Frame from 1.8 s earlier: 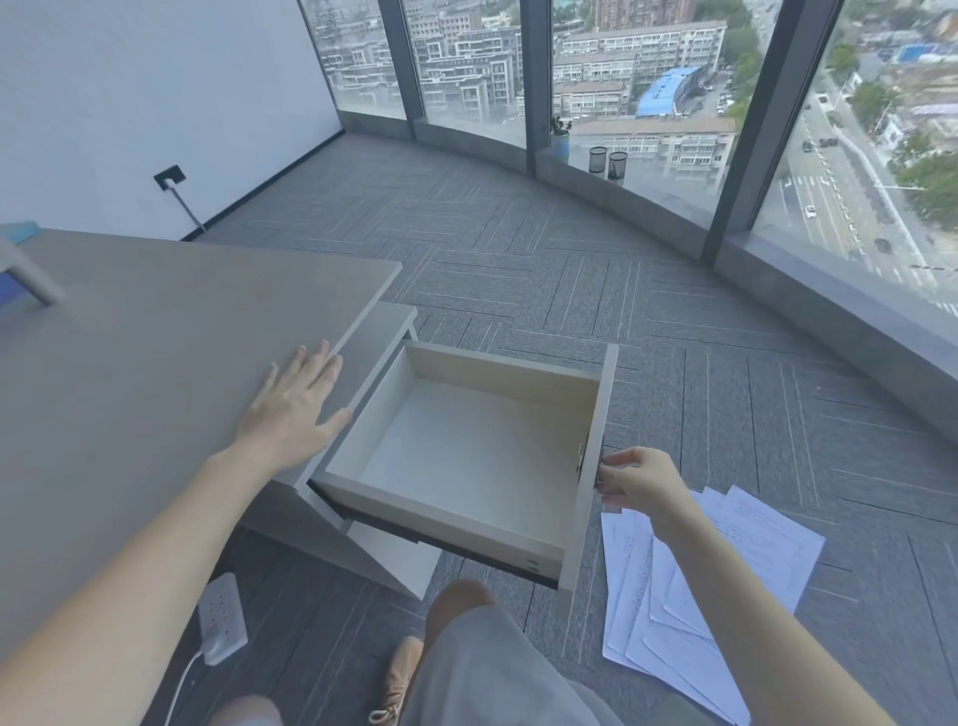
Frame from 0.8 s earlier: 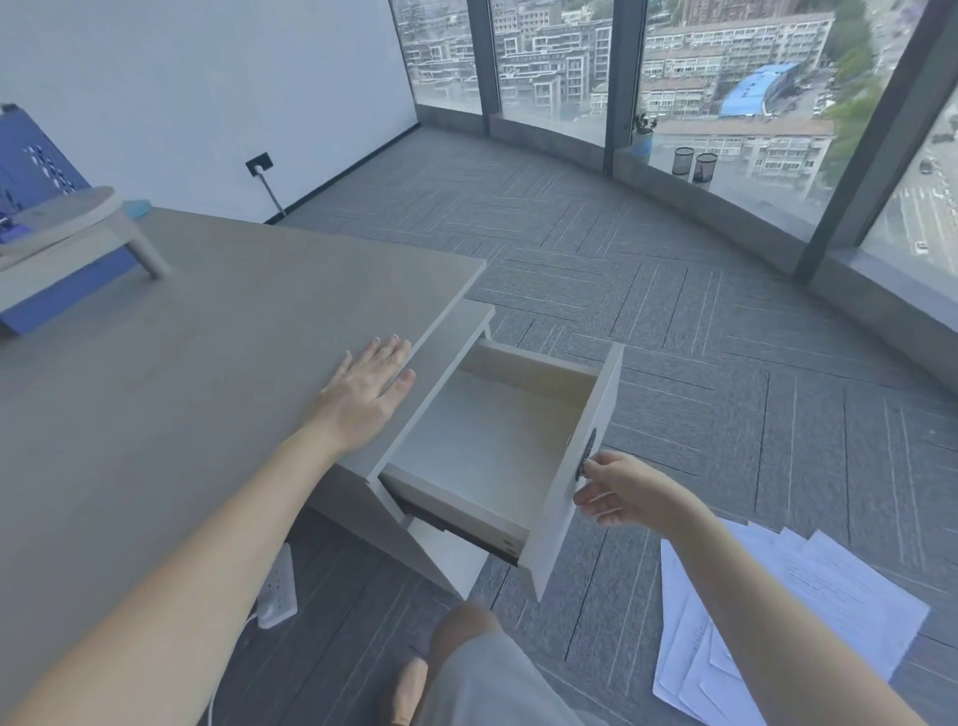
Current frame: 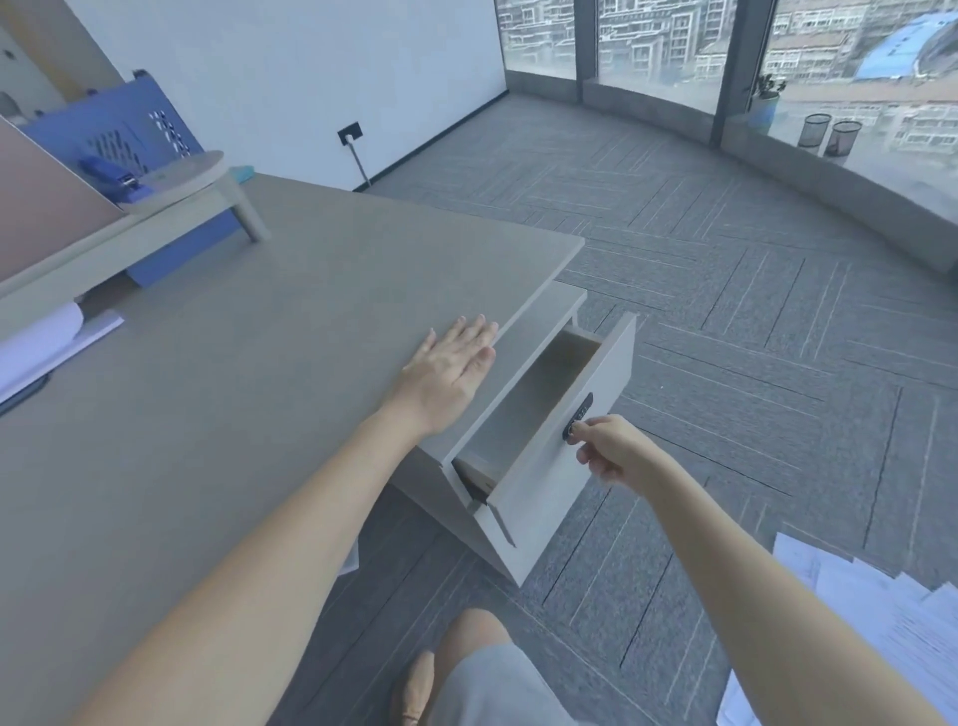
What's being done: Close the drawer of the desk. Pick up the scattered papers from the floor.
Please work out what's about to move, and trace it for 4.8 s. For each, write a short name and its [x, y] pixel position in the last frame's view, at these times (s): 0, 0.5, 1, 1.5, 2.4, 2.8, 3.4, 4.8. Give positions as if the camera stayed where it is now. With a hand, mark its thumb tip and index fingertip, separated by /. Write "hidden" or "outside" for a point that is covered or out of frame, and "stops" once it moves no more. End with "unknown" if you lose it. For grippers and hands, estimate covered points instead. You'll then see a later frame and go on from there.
grey desk drawer: [546, 424] [526, 405] [520, 402] [520, 399] [525, 405] [525, 405] [525, 405] hidden
left hand: [488, 348]/[493, 322] [486, 345]/[494, 321] [487, 343]/[495, 321] [482, 340]/[495, 322] [490, 350]/[494, 322] [494, 338]/[498, 322] [820, 334]/[826, 335] outside
right hand: [578, 429]/[572, 445] [538, 410]/[530, 427] [530, 406]/[525, 416] [528, 406]/[526, 423] [540, 437]/[544, 414] [638, 448]/[643, 414] outside outside

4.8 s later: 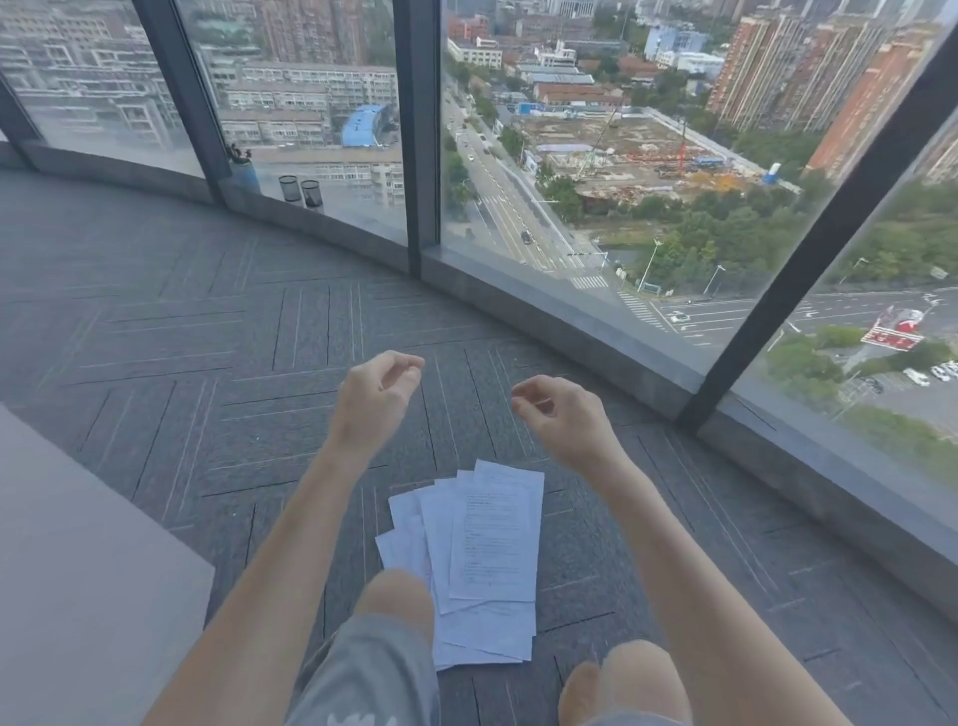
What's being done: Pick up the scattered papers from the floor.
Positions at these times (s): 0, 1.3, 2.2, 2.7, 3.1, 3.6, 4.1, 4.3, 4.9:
left hand: [412, 372]/[427, 370] [420, 514]/[423, 509] [412, 552]/[388, 555] [408, 568]/[399, 566] [405, 574]/[395, 573] [399, 564]/[404, 570] [414, 555]/[411, 555] [414, 556]/[411, 553] [421, 550]/[420, 550]
right hand: [515, 402]/[512, 398] [510, 495]/[507, 497] [510, 544]/[524, 527] [508, 560]/[521, 537] [515, 551]/[534, 530] [526, 547]/[527, 545] [516, 547]/[530, 536] [502, 549]/[530, 526] [489, 549]/[504, 521]

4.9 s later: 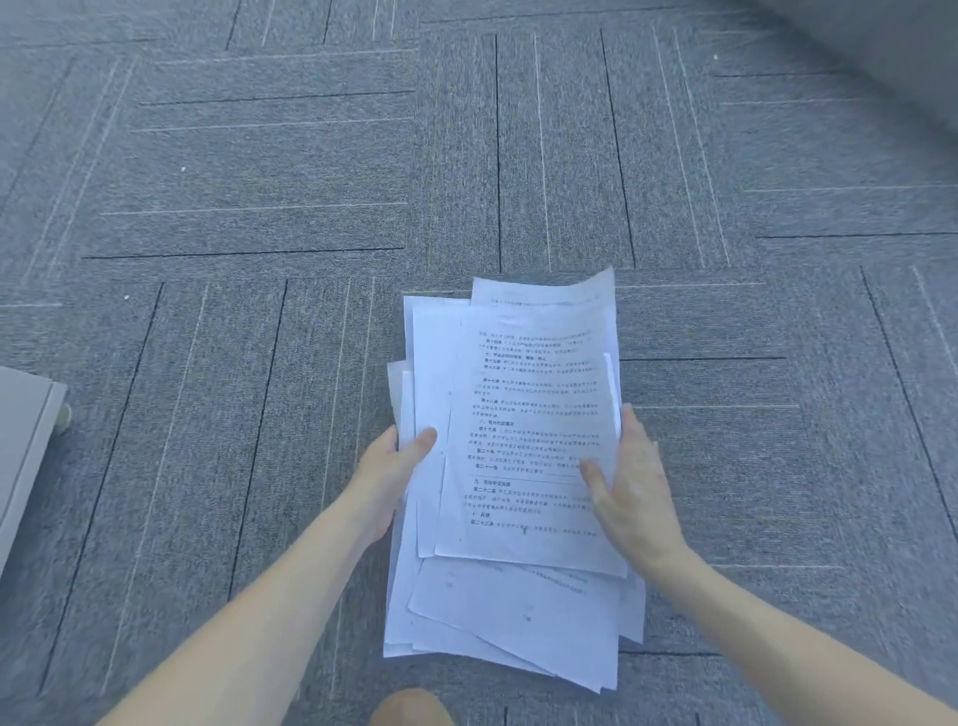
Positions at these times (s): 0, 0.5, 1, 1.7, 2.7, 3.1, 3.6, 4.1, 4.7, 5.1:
stack of printed white papers: [516, 482] [527, 484] [504, 474] [502, 460] [479, 249] [464, 391] [461, 410] [467, 384] [447, 404] outside
left hand: [435, 432]/[436, 427] [441, 454]/[438, 440] [431, 433]/[441, 425] [456, 458]/[455, 427] [398, 375]/[401, 371] [409, 443]/[390, 417] [394, 453]/[364, 399] [397, 432]/[371, 401] [401, 394]/[404, 374] unknown
right hand: [584, 459]/[629, 406] [658, 464]/[682, 439] [613, 439]/[606, 433] [581, 443]/[570, 434] [573, 380]/[574, 364] [542, 422]/[557, 370] [526, 402]/[552, 354] [532, 382]/[550, 349] [517, 368]/[526, 347] outside

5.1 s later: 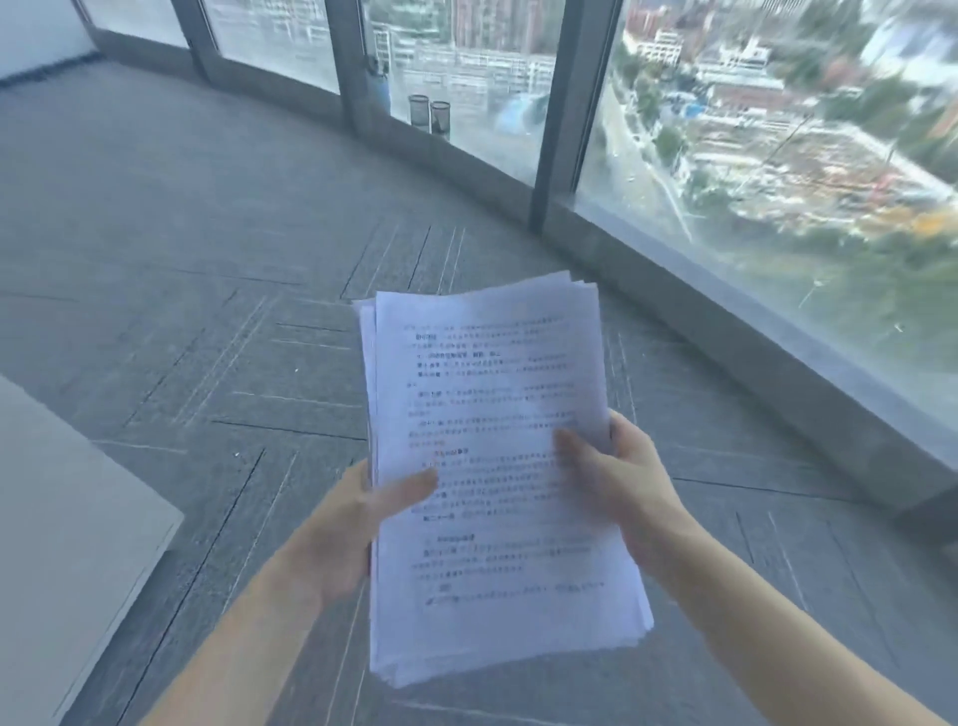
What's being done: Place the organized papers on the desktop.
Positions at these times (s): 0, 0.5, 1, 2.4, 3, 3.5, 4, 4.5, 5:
right hand: [557, 435]/[555, 427] outside unknown

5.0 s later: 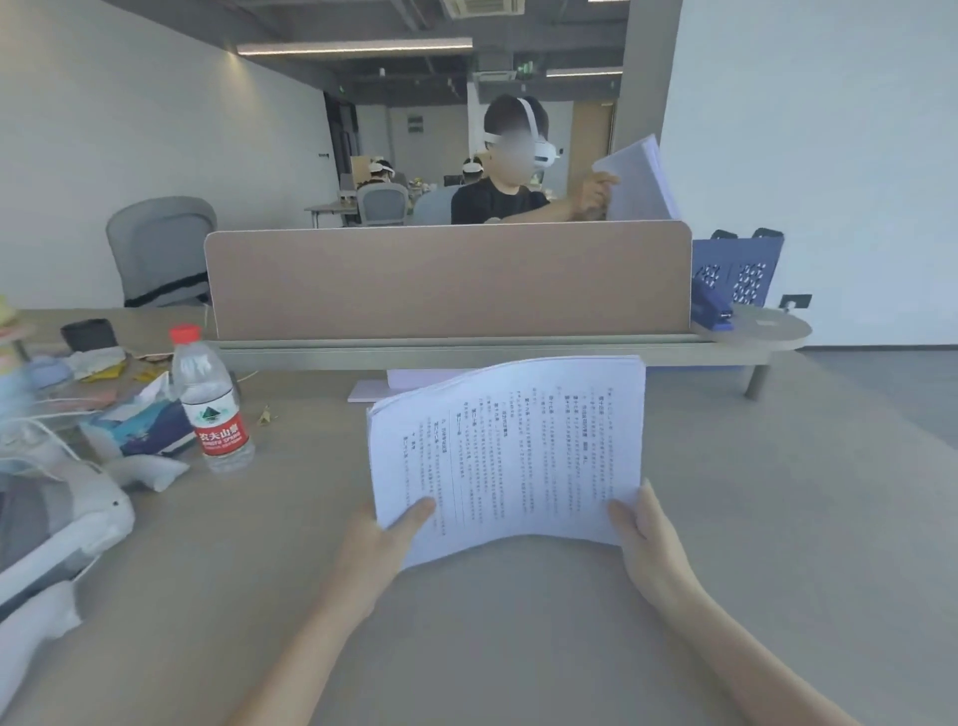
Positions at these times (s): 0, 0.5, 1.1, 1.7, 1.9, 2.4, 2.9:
stack of printed white papers: [509, 454] [539, 419] [623, 441] [757, 499] [797, 499] [858, 492] [858, 485]
left hand: [431, 501]/[425, 493] [503, 478]/[500, 460] [513, 397]/[549, 419] [677, 460]/[681, 485] [707, 467]/[710, 484] [773, 467]/[767, 458] [791, 460]/[783, 450]
right hand: [613, 509]/[607, 500] [629, 457]/[605, 453] [706, 429]/[690, 422] [840, 483]/[818, 480] [871, 482]/[856, 469] [918, 475]/[899, 463] [907, 459]/[902, 449]

